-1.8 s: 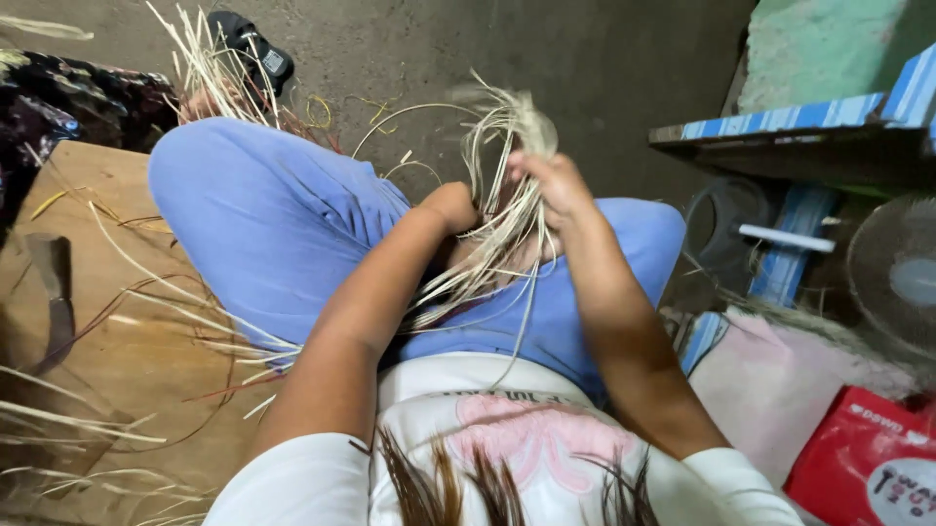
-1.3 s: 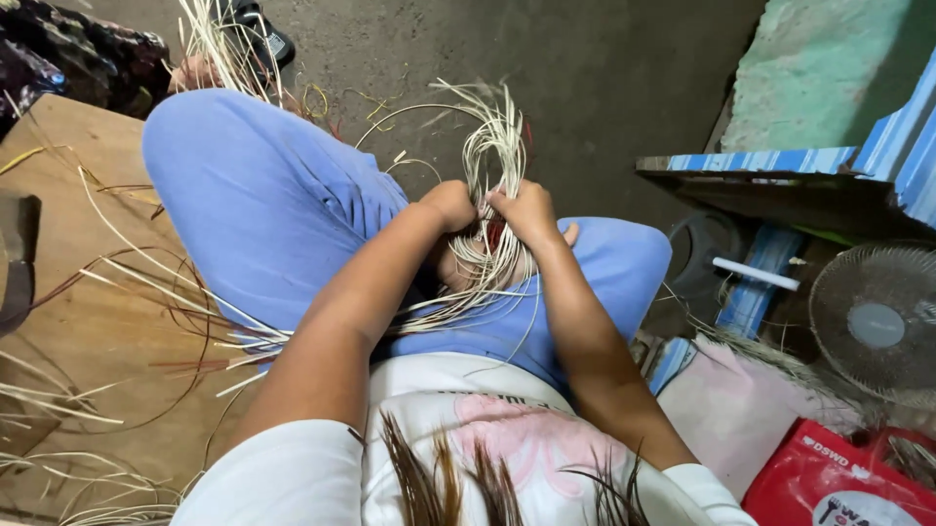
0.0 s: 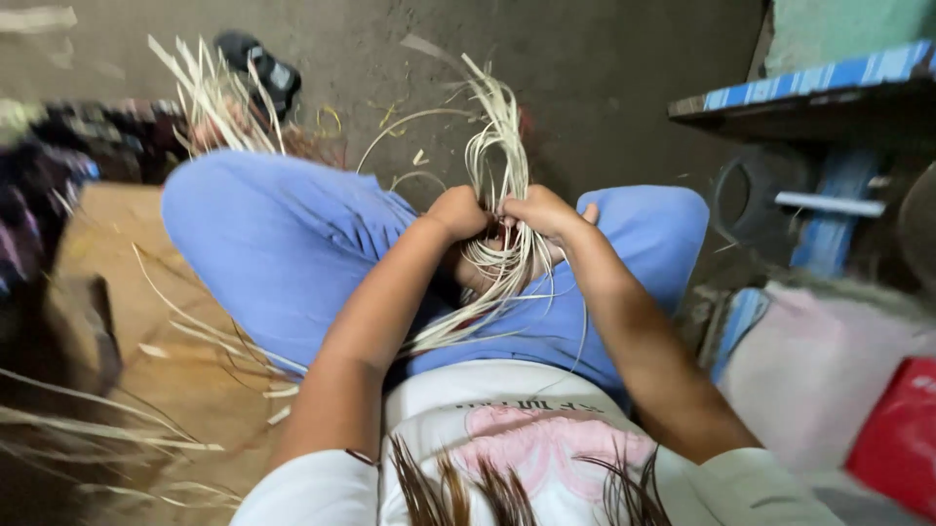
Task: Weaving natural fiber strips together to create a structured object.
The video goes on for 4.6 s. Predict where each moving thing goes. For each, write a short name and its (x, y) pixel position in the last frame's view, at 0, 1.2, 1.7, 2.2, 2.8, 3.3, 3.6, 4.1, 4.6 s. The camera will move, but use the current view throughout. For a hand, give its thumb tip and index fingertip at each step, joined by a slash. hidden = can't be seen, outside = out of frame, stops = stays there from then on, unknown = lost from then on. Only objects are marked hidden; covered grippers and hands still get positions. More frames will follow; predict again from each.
cream and dark red fiber strip weaving: (500, 216) (500, 208) (474, 221) (503, 225) (490, 224) (489, 225) (487, 222) (476, 224) (506, 221)
left hand: (498, 210)/(479, 215) (537, 100)/(535, 93) outside outside (480, 243)/(485, 232) (480, 244)/(484, 229) (477, 263)/(484, 251) (465, 283)/(481, 257) (561, 220)/(546, 164)
right hand: (501, 208)/(503, 221) (483, 205)/(446, 184) (372, 345)/(367, 273) (339, 387)/(331, 377) (549, 236)/(531, 216) (525, 244)/(513, 220) (530, 245)/(500, 236) (529, 219)/(504, 210) unknown

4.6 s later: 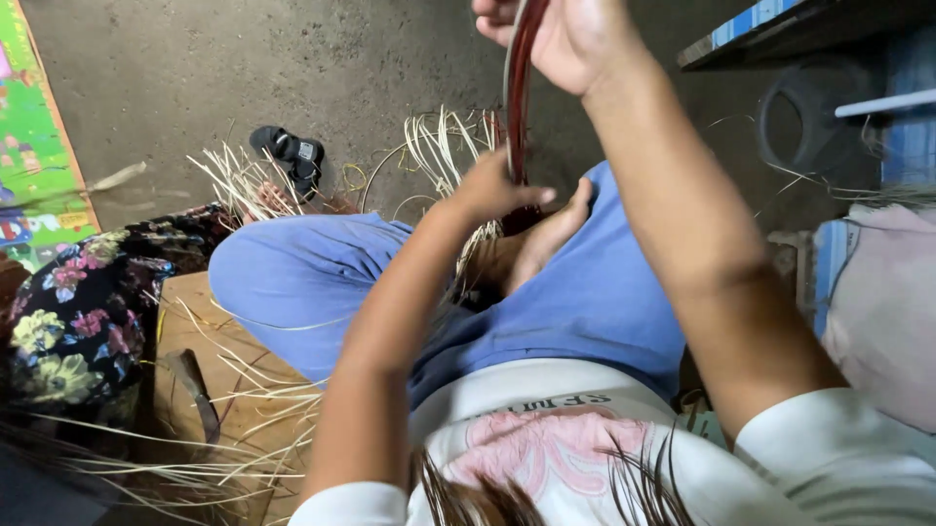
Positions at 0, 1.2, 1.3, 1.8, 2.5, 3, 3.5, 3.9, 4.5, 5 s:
left hand: (546, 197)/(521, 150) (494, 208)/(459, 183) (489, 209)/(454, 175) (500, 216)/(486, 209) (494, 213)/(490, 214) (503, 210)/(497, 206) (498, 213)/(494, 210) (499, 207)/(496, 205) stops

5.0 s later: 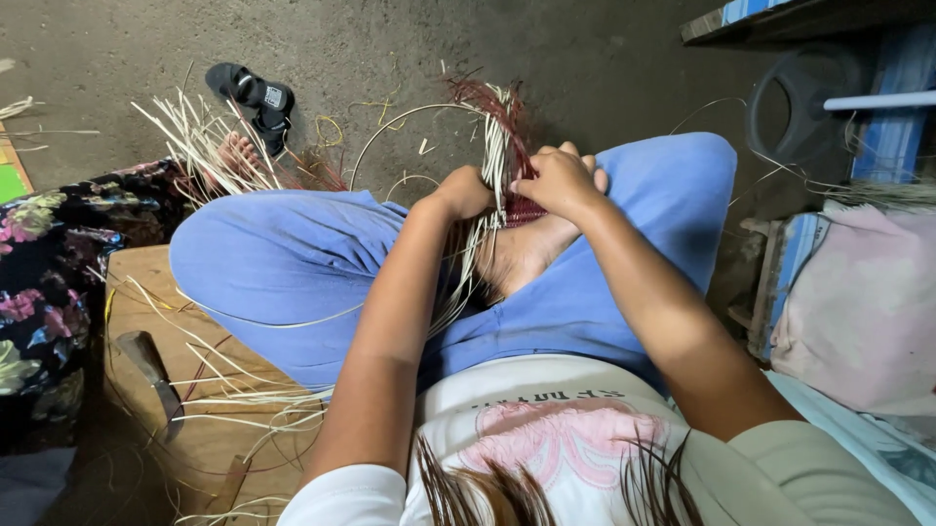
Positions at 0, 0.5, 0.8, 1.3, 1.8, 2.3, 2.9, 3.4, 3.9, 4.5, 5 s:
right hand: (516, 188)/(530, 186) (510, 189)/(526, 186) (509, 183)/(524, 182) (503, 191)/(521, 187) (515, 220)/(527, 211) (514, 193)/(535, 187) (515, 194)/(531, 189) (518, 187)/(531, 178) (519, 190)/(536, 181) (524, 199)/(538, 193) (508, 152)/(521, 146)

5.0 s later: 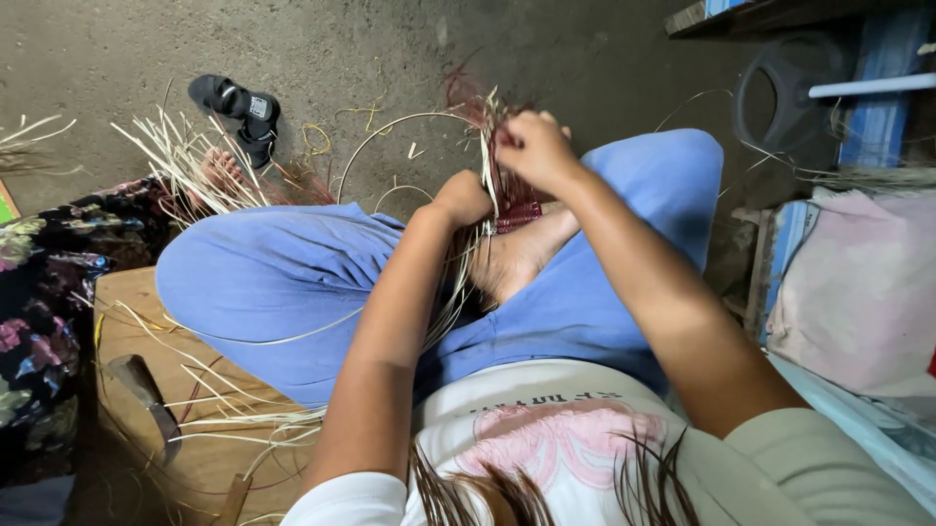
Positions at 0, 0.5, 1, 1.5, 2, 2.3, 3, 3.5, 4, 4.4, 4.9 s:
right hand: (497, 157)/(511, 151) (515, 205)/(528, 196) (500, 160)/(516, 146) (513, 198)/(530, 191) (517, 207)/(530, 194) (527, 226)/(539, 211) (516, 188)/(533, 185) (517, 193)/(535, 189) (517, 191)/(532, 189) (514, 187)/(529, 179) (522, 192)/(536, 183)

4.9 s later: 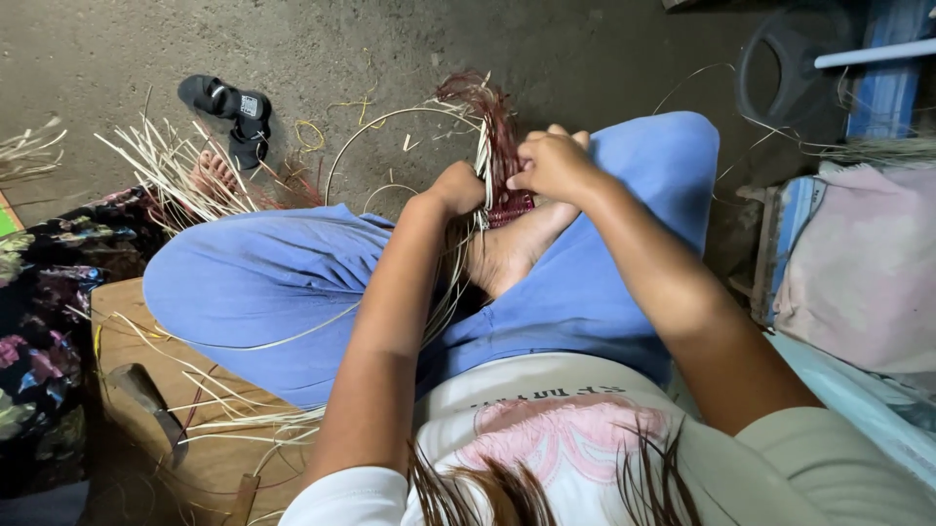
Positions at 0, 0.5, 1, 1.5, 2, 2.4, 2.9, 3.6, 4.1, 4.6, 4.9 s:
left hand: (489, 190)/(488, 189) (491, 190)/(495, 187) (490, 191)/(486, 194) (498, 187)/(491, 192) (491, 189)/(485, 189) (502, 184)/(486, 188) (509, 186)/(493, 193) (515, 190)/(508, 192) (517, 189)/(501, 191) (525, 181)/(505, 186) (526, 184)/(506, 193)
right hand: (513, 185)/(527, 174) (510, 188)/(526, 181) (519, 209)/(530, 199) (509, 187)/(523, 175) (522, 201)/(529, 194) (510, 177)/(520, 164) (515, 184)/(526, 174) (493, 143)/(506, 137) (517, 183)/(523, 178) (506, 136)/(513, 127) (521, 184)/(527, 177)

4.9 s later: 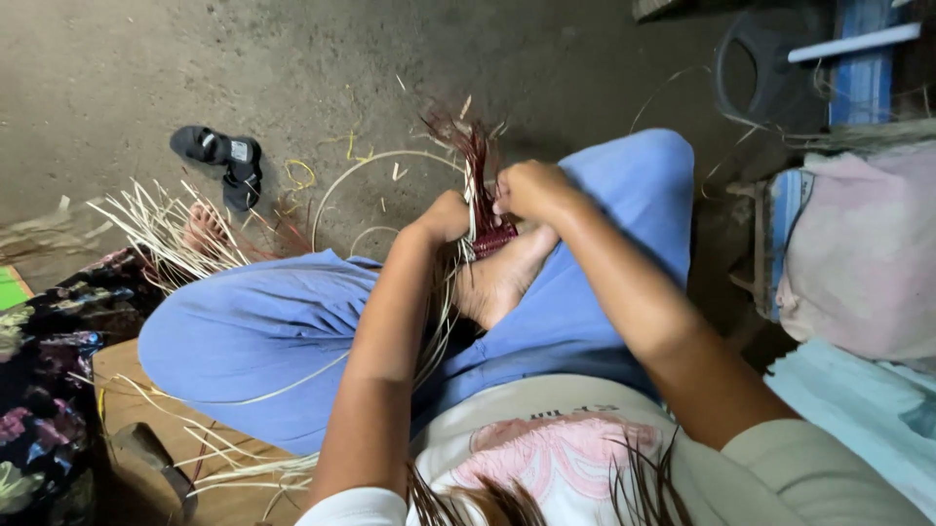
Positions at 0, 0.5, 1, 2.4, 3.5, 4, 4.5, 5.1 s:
cream and dark red fiber strip weaving: (481, 213) (484, 210) (474, 199) (477, 226) (466, 267) (465, 273) (463, 304) (451, 255)
left hand: (505, 212)/(487, 220) (506, 217)/(486, 220) (495, 183)/(487, 178) (483, 177)/(476, 171) (471, 142)/(452, 125) (434, 70)/(401, 29) (391, 1)/outside (510, 305)/(497, 266)
right hand: (500, 211)/(506, 203) (505, 202)/(501, 203) (481, 224)/(497, 174) (502, 288)/(496, 272) (451, 415)/(454, 392) (410, 368)/(373, 357) (383, 479)/(383, 488) (444, 372)/(424, 374)

